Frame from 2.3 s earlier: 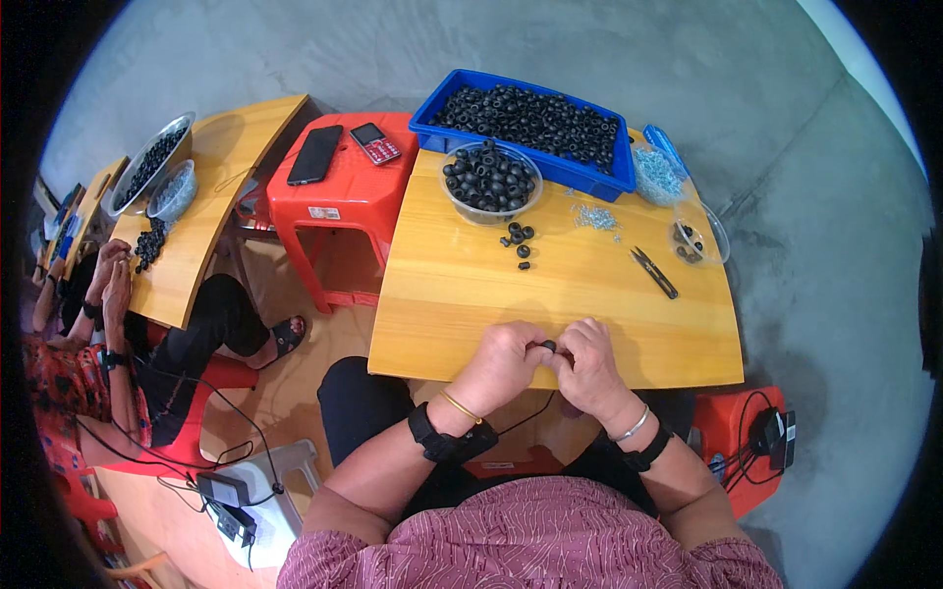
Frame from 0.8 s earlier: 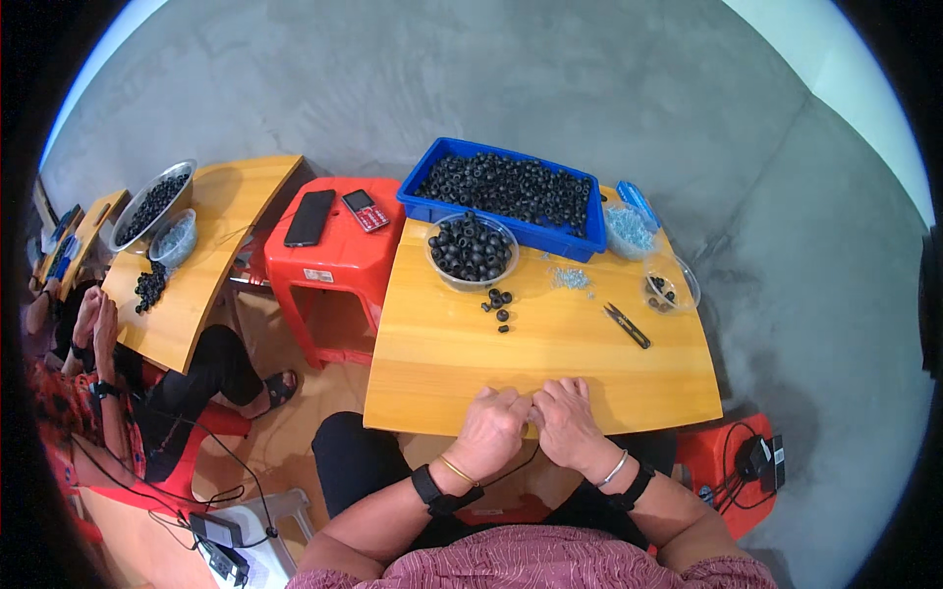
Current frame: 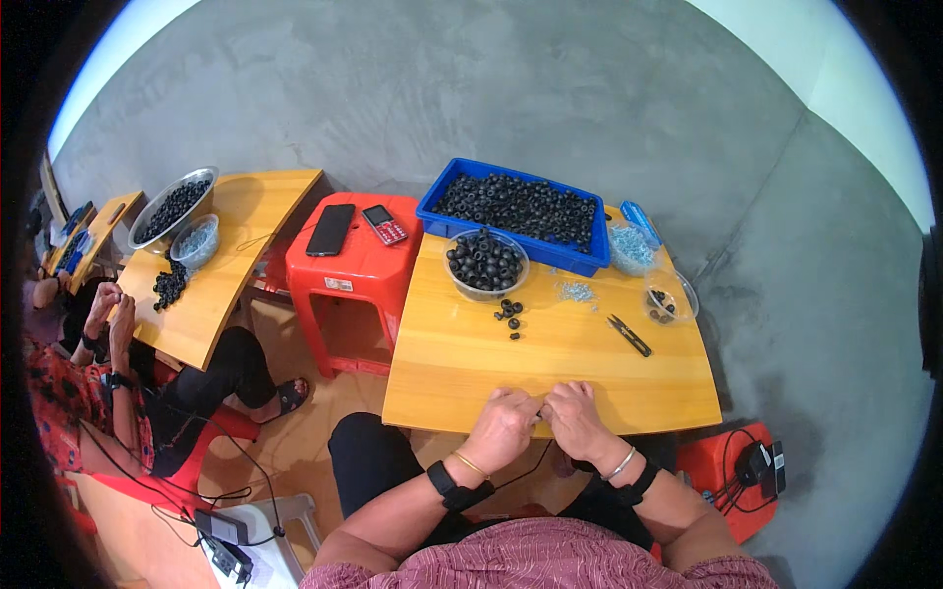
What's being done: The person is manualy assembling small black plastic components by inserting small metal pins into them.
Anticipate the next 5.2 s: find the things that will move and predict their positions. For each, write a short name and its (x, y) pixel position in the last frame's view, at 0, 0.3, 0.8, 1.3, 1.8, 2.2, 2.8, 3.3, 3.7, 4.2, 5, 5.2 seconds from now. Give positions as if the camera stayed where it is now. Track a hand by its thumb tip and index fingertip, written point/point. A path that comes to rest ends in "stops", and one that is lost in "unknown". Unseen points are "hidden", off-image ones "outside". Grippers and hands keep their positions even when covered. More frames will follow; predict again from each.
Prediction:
black plastic cap: (539, 411) (537, 411) (534, 411) (535, 386) (539, 392) (543, 387) hidden hidden hidden hidden hidden hidden
black plastic cap: (514, 324) (514, 324) (514, 324) (514, 324) (514, 324) (514, 324) (514, 324) (514, 325) (531, 358) (527, 386) (524, 379) (523, 377)
left hand: (530, 418)/(535, 413) (530, 419)/(536, 415) (533, 420)/(541, 411) (527, 392)/(535, 384) (530, 392)/(534, 403) (530, 387)/(538, 394) (549, 402)/(551, 420) (522, 392)/(535, 383) (514, 376)/(528, 373) (523, 390)/(533, 384) (520, 381)/(532, 372) (518, 379)/(530, 369)
right hand: (549, 411)/(550, 413) (551, 413)/(550, 414) (544, 409)/(548, 407) (545, 395)/(551, 389) (550, 396)/(552, 390) (563, 393)/(563, 377) (668, 296)/(672, 279) (528, 331)/(518, 322) (540, 369)/(536, 355) (617, 324)/(620, 318) (574, 349)/(572, 351) (565, 358)/(559, 357)

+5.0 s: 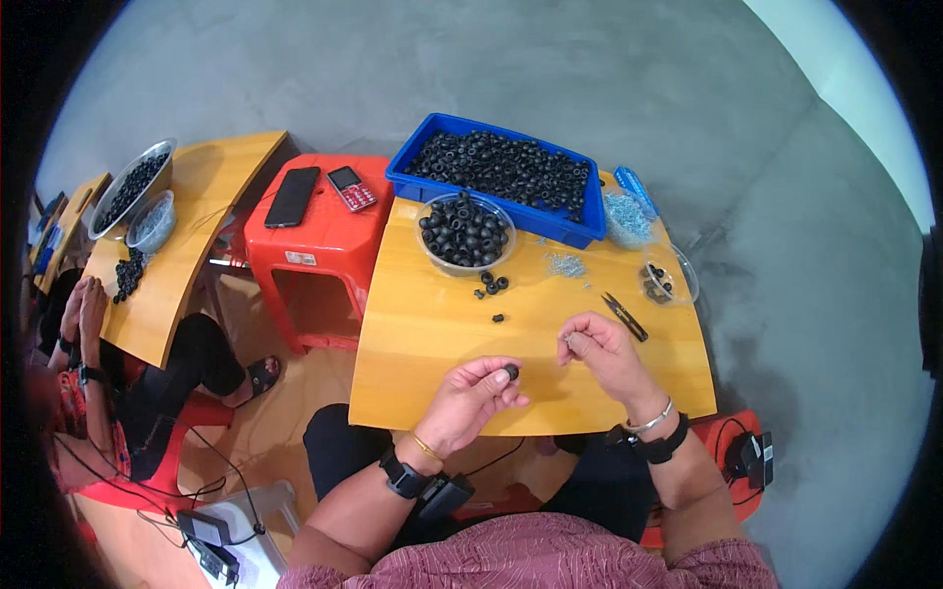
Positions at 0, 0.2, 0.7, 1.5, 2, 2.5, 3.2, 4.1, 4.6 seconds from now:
small black plastic plunger: (498, 318) (498, 318) (498, 318) (498, 318) (498, 318) (498, 318) hidden (524, 370) (519, 373)
small metal spring pin: (566, 340) (555, 351) (540, 357) (522, 368) hidden hidden hidden hidden hidden
right hand: (567, 338)/(565, 339) (558, 351)/(551, 348) (549, 357)/(546, 350) (527, 374)/(527, 365) (532, 380)/(534, 372) (603, 300)/(601, 297) (505, 323)/(505, 314) (534, 362)/(534, 361) (527, 368)/(531, 370)

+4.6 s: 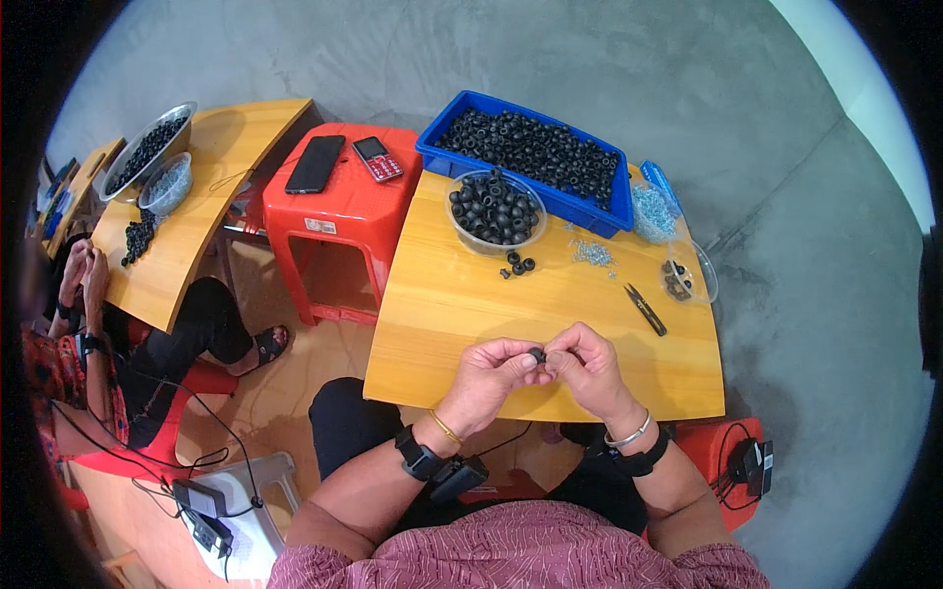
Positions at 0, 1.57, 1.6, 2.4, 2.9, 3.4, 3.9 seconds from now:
black plastic cap: (536, 355) (538, 369) (538, 369) (552, 371) (550, 377) stops
left hand: (530, 358)/(541, 349) (540, 370)/(553, 378) (540, 370)/(554, 378) (553, 400)/(556, 346) (553, 399)/(555, 358) (544, 376)/(552, 354) (549, 379)/(550, 381)
right hand: (550, 352)/(554, 354) (538, 385)/(535, 358) (538, 384)/(535, 357) (545, 387)/(549, 360) (545, 389)/(545, 363) (551, 391)/(553, 366) (541, 395)/(545, 365)

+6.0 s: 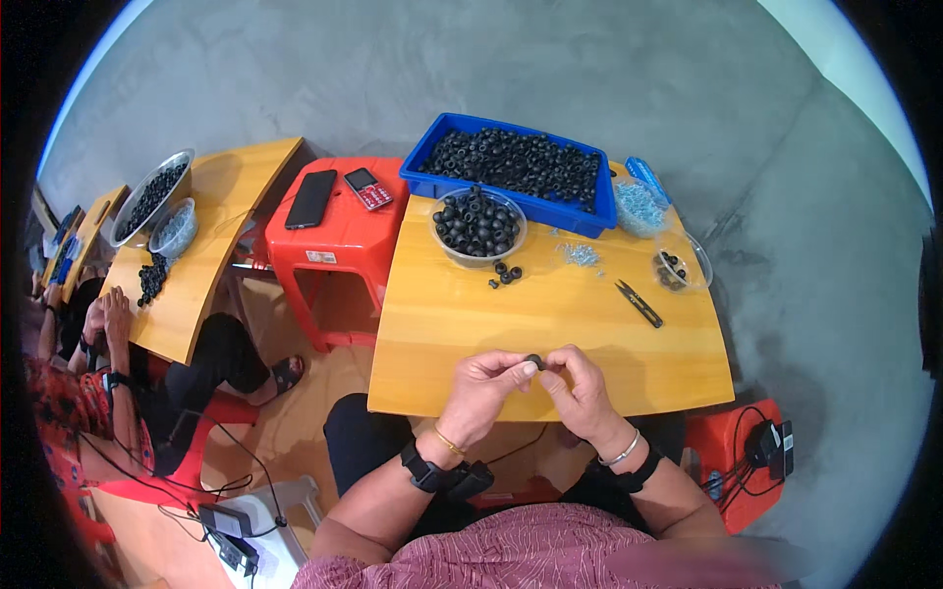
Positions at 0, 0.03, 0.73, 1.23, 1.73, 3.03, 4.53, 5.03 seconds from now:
small black plastic plunger: (494, 283) (494, 283) (494, 283) (494, 283) (491, 283) hidden hidden (562, 274)
left hand: (528, 367)/(532, 360) (529, 368)/(533, 361) (534, 371)/(539, 378) (537, 379)/(544, 374) (535, 379)/(546, 375) (523, 370)/(534, 366) stops
right hand: (548, 375)/(553, 366) (547, 375)/(552, 367) (557, 378)/(555, 359) (636, 263)/(639, 249) (504, 291)/(500, 279) (587, 284)/(586, 278) (555, 264)/(557, 261) (583, 267)/(582, 263)

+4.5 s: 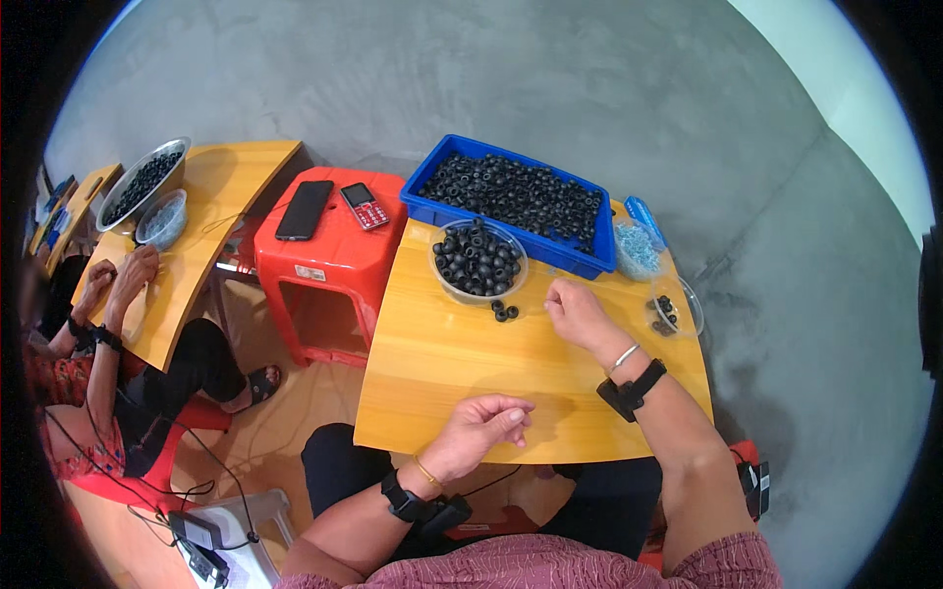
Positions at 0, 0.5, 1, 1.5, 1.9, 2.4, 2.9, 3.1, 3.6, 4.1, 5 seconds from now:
black plastic cap: (511, 312) (511, 312) (511, 312) (529, 349) (516, 399) (512, 396) (517, 399) (519, 399) (512, 398) (515, 399) (521, 403)
small metal spring pin: hidden hidden hidden hidden hidden (548, 384) (540, 392) (539, 392) (534, 398) stops
left hand: (516, 414)/(530, 408) (514, 412)/(529, 407) (517, 413)/(531, 407) (506, 393)/(524, 390) (510, 393)/(522, 397) (505, 394)/(518, 389) (514, 404)/(522, 392) (520, 406)/(525, 394) (508, 401)/(516, 389) (506, 396)/(521, 389) (513, 406)/(525, 395)
right hand: (551, 303)/(553, 300) (579, 308)/(577, 304) (525, 322)/(519, 304) (540, 353)/(533, 342) (530, 403)/(516, 390) (551, 384)/(549, 377) (548, 390)/(542, 384) (547, 392)/(542, 383) (541, 401)/(540, 389) stops

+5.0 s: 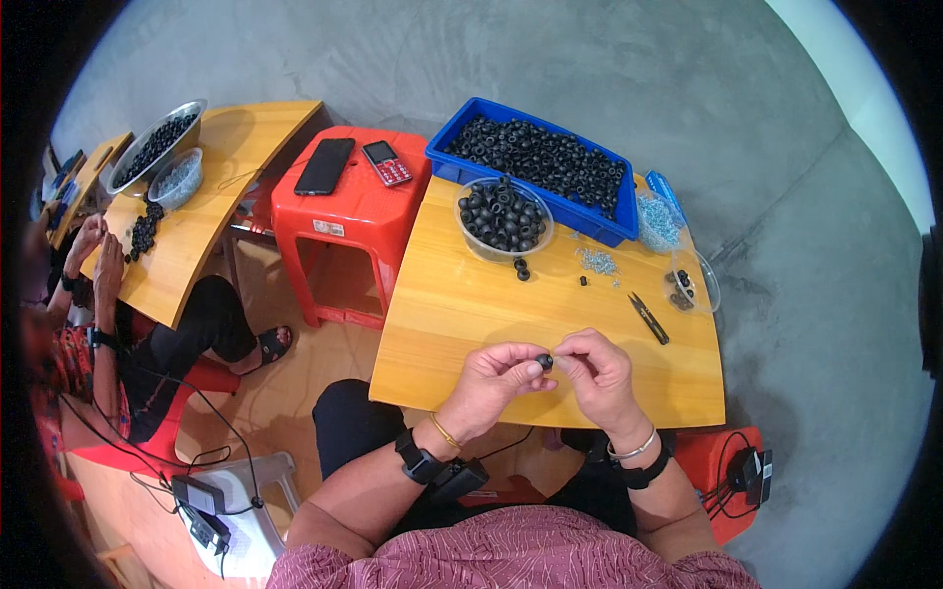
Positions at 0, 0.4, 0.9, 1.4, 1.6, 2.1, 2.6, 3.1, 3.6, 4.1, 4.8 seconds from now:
small black plastic plunger: (584, 281) (584, 281) (584, 281) (582, 278) (583, 284) (554, 356) (546, 356) (544, 358) (543, 364) hidden hidden
left hand: (533, 365)/(545, 355) (535, 365)/(547, 356) (527, 358)/(540, 353) (523, 356)/(535, 350) (523, 352)/(537, 346) (523, 349)/(537, 347) (521, 352)/(536, 348) (528, 354)/(539, 350) (528, 358)/(539, 354) (529, 357)/(538, 356) (535, 365)/(545, 372)
right hand: (561, 359)/(563, 353) (566, 361)/(561, 349) (588, 338)/(587, 329) (583, 285)/(586, 273) (580, 292)/(581, 282) (556, 364)/(559, 351) (554, 358)/(553, 355) (553, 360)/(552, 360) (551, 362)/(553, 364) (545, 362)/(550, 365) (543, 387)/(543, 363)

